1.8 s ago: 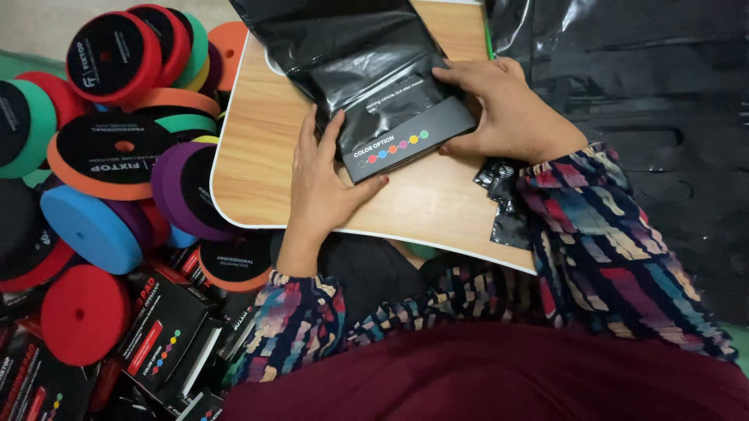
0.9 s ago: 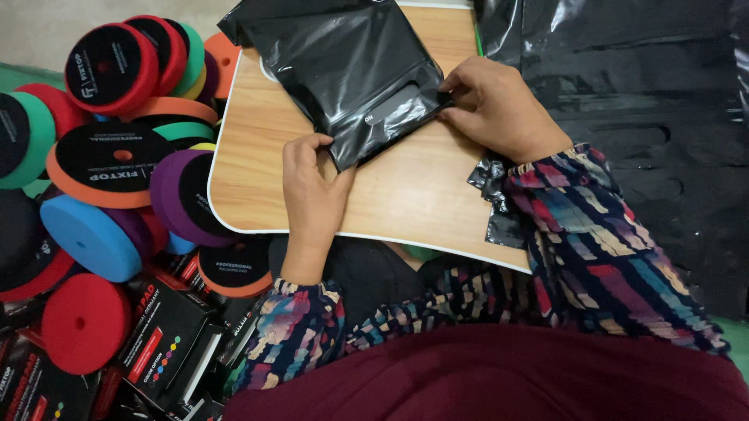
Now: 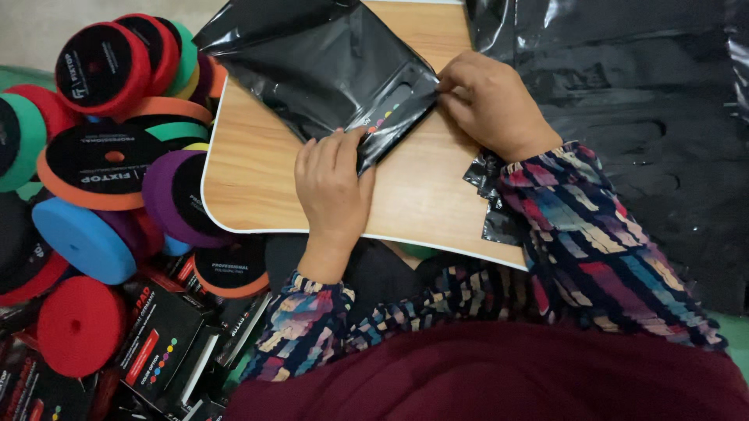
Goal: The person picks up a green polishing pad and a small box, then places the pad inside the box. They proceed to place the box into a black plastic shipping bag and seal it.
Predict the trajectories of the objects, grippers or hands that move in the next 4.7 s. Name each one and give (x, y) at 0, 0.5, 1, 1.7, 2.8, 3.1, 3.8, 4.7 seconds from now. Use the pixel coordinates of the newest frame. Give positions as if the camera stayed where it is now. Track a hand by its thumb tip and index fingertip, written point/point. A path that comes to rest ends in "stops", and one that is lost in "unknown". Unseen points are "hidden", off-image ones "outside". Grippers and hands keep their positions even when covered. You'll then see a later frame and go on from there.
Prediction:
small black product box: (386, 111) (408, 100) (404, 112) (406, 140) hidden hidden hidden hidden
black plastic shipping bag: (328, 70) (337, 65) (323, 67) (343, 81) (335, 81) (334, 89) (343, 102) (334, 98)
left hand: (370, 167)/(363, 131) (378, 147)/(384, 118) (401, 159)/(405, 136) (386, 175)/(400, 162) (418, 230)/(403, 189) (423, 249)/(406, 212) (434, 259)/(412, 217) (440, 261)/(425, 215)
right hand: (445, 97)/(444, 90) (439, 111)/(426, 61) (442, 117)/(428, 41) (446, 131)/(443, 111) (397, 204)/(395, 179) (380, 220)/(399, 205) (391, 230)/(414, 209) (373, 178)/(401, 194)

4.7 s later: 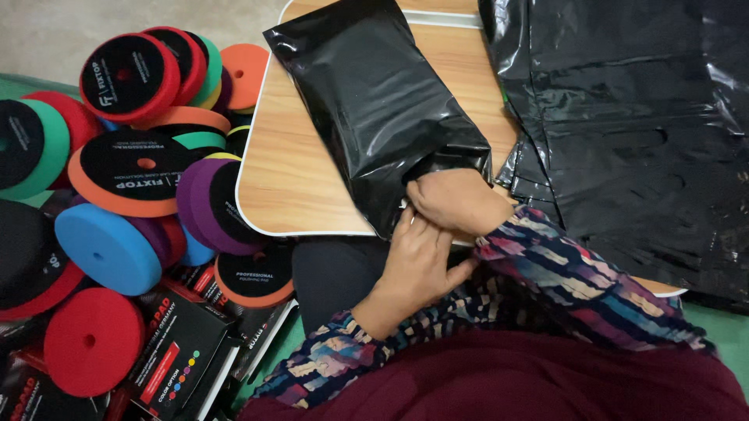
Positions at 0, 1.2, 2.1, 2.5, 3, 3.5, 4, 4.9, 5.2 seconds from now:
black plastic shipping bag: (372, 111) (378, 108) (376, 108) (376, 108) (375, 109) (375, 102) (376, 108) (377, 127) (355, 115)
left hand: (476, 264)/(459, 221) (471, 261)/(449, 234) (407, 129)/(401, 84) (409, 127)/(401, 84) (408, 128)/(403, 86) (401, 169)/(397, 126) (363, 262)/(361, 174) (277, 138)/(278, 128) (272, 87)/(257, 84)
right hand: (407, 187)/(430, 202) (424, 232)/(450, 229) (409, 116)/(399, 72) (407, 122)/(399, 73) (408, 122)/(410, 104) (411, 123)/(410, 104) (413, 120)/(408, 103) (494, 42)/(452, 28) (433, 91)/(426, 101)

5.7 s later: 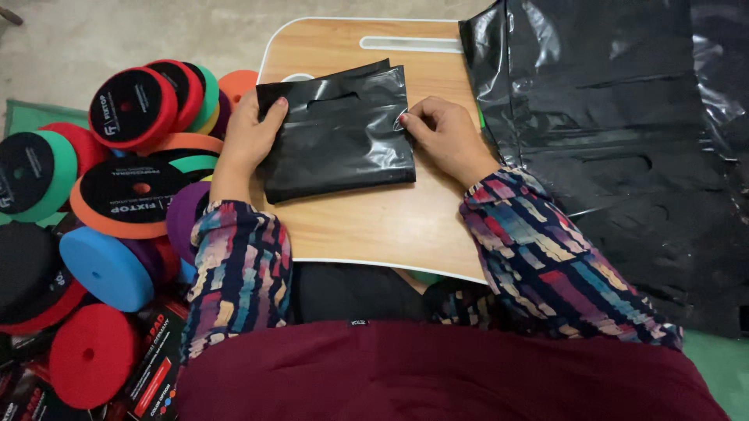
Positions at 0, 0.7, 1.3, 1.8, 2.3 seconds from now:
black plastic shipping bag: (339, 134) (366, 128) (362, 102) (356, 70) (369, 74)
left hand: (291, 93)/(285, 96) (301, 68)/(294, 54) (276, 89)/(318, 78) (295, 96)/(291, 76) (310, 97)/(304, 76)
right hand: (406, 118)/(406, 122) (416, 98)/(416, 62) (379, 153)/(367, 126) (443, 79)/(447, 53) (474, 57)/(450, 54)

